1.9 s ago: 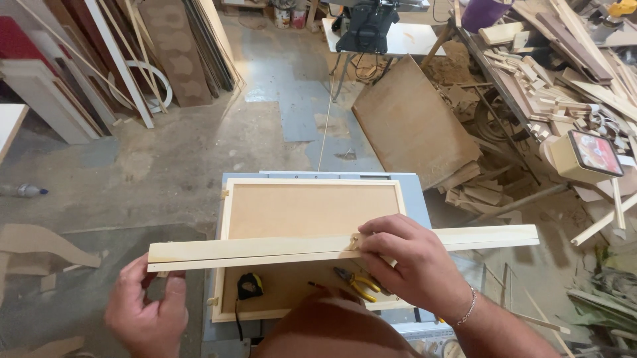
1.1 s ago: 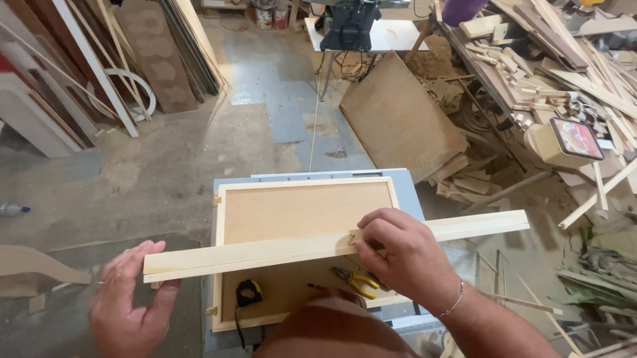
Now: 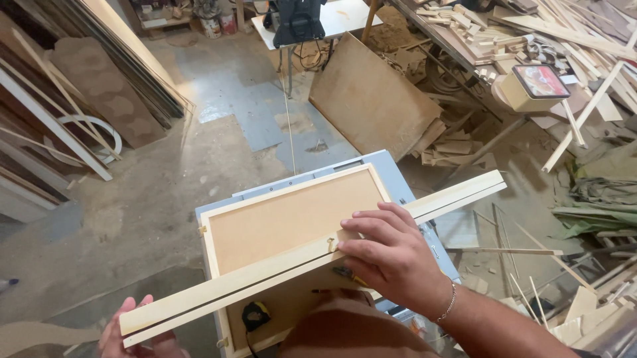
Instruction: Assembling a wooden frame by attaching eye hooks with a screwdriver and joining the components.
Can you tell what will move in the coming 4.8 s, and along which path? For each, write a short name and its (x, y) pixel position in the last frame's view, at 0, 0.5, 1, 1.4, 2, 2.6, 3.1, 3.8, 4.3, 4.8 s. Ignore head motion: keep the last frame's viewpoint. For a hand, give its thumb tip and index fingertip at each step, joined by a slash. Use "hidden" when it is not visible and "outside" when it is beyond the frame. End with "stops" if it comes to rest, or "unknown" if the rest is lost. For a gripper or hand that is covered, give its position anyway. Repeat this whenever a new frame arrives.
hinged wooden frame with clear pane and brass hooks: (318, 257) (319, 259) (318, 260) (317, 259) (314, 261) (315, 256) (310, 252) stops
left hand: (156, 326)/(119, 316) (157, 319)/(126, 322) (157, 330)/(126, 324) (161, 320)/(119, 312) (151, 324)/(104, 324) (158, 310)/(120, 303) (163, 305)/(105, 309) (161, 305)/(125, 299) (157, 310)/(124, 293) (159, 303)/(130, 287)
right hand: (343, 258)/(343, 250) (337, 252)/(348, 251) (342, 248)/(346, 249) (340, 256)/(342, 249) (339, 248)/(341, 249) (343, 255)/(343, 250) (329, 254)/(341, 236) (326, 232)/(336, 226) (347, 247)/(337, 226) (345, 233)/(332, 223)

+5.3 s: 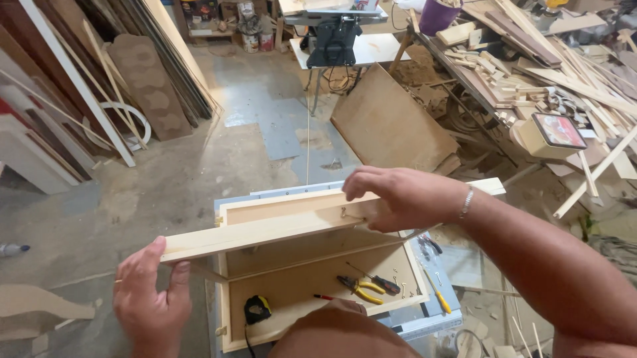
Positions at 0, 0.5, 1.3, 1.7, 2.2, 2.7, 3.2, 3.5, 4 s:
hinged wooden frame with clear pane and brass hooks: (326, 236) (336, 234) (377, 230) (378, 229) (376, 240) (373, 237) (377, 232) stops
left hand: (184, 261)/(160, 242) (277, 254)/(260, 234) (379, 234)/(348, 230) (368, 244)/(341, 223) (352, 244)/(345, 226) (342, 234)/(343, 225) (343, 223)/(338, 236) (339, 219)/(339, 233) (353, 226)/(345, 225)
right hand: (374, 224)/(351, 202) (395, 225)/(397, 199) (404, 230)/(409, 204) (405, 228)/(408, 204) (427, 242)/(425, 203) (431, 225)/(434, 207) (433, 222)/(437, 206) stops

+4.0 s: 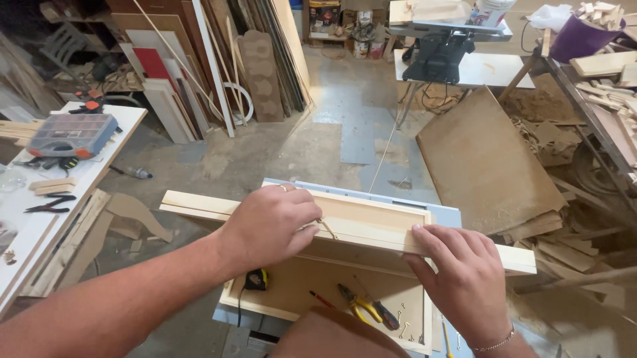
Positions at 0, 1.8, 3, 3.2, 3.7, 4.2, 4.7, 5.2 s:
hinged wooden frame with clear pane and brass hooks: (344, 240) (318, 166) (343, 169) (348, 173) (348, 176) (349, 175) (351, 171) (345, 173)
left hand: (317, 227)/(311, 224) (307, 82)/(311, 61) (395, 139)/(370, 116) (396, 116)/(386, 108) (397, 131)/(383, 104) (402, 141)/(391, 99) (411, 120)/(389, 97) (393, 161)/(368, 114)
right hand: (405, 252)/(415, 234) (343, 295)/(356, 281) (372, 252)/(390, 242) (380, 247)/(391, 246) (390, 246)/(392, 245) (395, 244)/(392, 244) (397, 246)/(401, 234) (397, 246)/(393, 242)

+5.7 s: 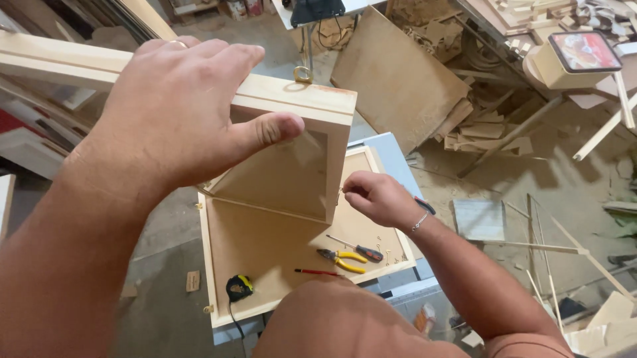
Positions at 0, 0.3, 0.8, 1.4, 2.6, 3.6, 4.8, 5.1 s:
hinged wooden frame with clear pane and brass hooks: (244, 154) (258, 152) (279, 145) (296, 151) (283, 150) (280, 150) (289, 146) (286, 149)
screwdriver with black and orange handle: (362, 251) (361, 248) (368, 241) (364, 249) (366, 178) (365, 152) (371, 186) (374, 184)
left hand: (301, 129)/(251, 65) (300, 136)/(250, 61) (289, 142)/(247, 63) (290, 150)/(253, 61) (263, 129)/(251, 70) (263, 130)/(252, 69) (274, 116)/(250, 89) (282, 115)/(257, 76)
right hand: (351, 196)/(348, 198) (371, 252)/(372, 249) (375, 251)/(376, 250) (368, 263)/(357, 249) (365, 183)/(358, 178) (358, 146)/(354, 149) (345, 195)/(343, 200) (347, 195)/(344, 199)

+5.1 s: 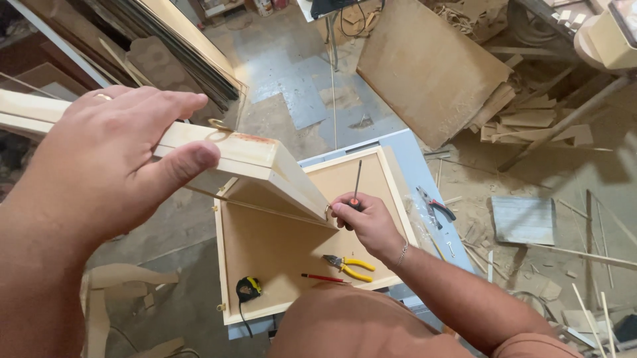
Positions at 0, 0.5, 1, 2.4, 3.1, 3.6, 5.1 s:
hinged wooden frame with clear pane and brass hooks: (229, 177) (207, 175) (201, 181) (189, 178) (158, 164) (144, 164) (172, 159)
screwdriver with black and orange handle: (355, 199) (349, 213) (344, 206) (364, 227) hidden hidden hidden
left hand: (211, 147)/(200, 102) (213, 127)/(205, 95) (236, 167)/(210, 91) (220, 124)/(209, 86) (269, 173)/(204, 81) (282, 152)/(202, 81) (293, 162)/(209, 78)
right hand: (335, 207)/(332, 210) (335, 211)/(326, 208) (327, 213)/(331, 201) (366, 233)/(365, 227) (331, 213)/(330, 201) (329, 212)/(329, 200) (323, 211)/(328, 217)

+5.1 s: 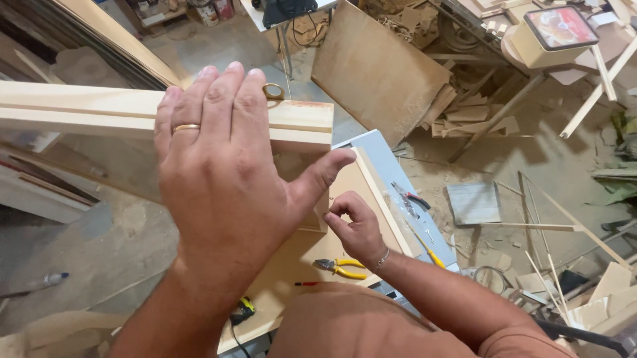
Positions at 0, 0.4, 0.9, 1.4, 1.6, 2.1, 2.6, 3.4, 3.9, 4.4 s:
hinged wooden frame with clear pane and brass hooks: (224, 164) (228, 167) (227, 170) (232, 167) (238, 166) (238, 167) (236, 168) (242, 164) (244, 164) (201, 169)
left hand: (357, 155)/(255, 77) (349, 162)/(253, 82) (352, 163)/(254, 82) (350, 159)/(256, 76) (352, 156)/(256, 75) (351, 157)/(258, 77) (352, 155)/(258, 75) (353, 153)/(260, 74) (353, 153)/(261, 75) (355, 142)/(256, 65)
right hand: (328, 212)/(335, 218) (336, 207)/(335, 209) (333, 198)/(339, 210) (331, 215)/(334, 217) (327, 217)/(332, 223) (325, 215)/(333, 216) (331, 228)/(340, 224) (328, 232)/(331, 236) (328, 218)/(334, 219) (344, 201)/(333, 207)

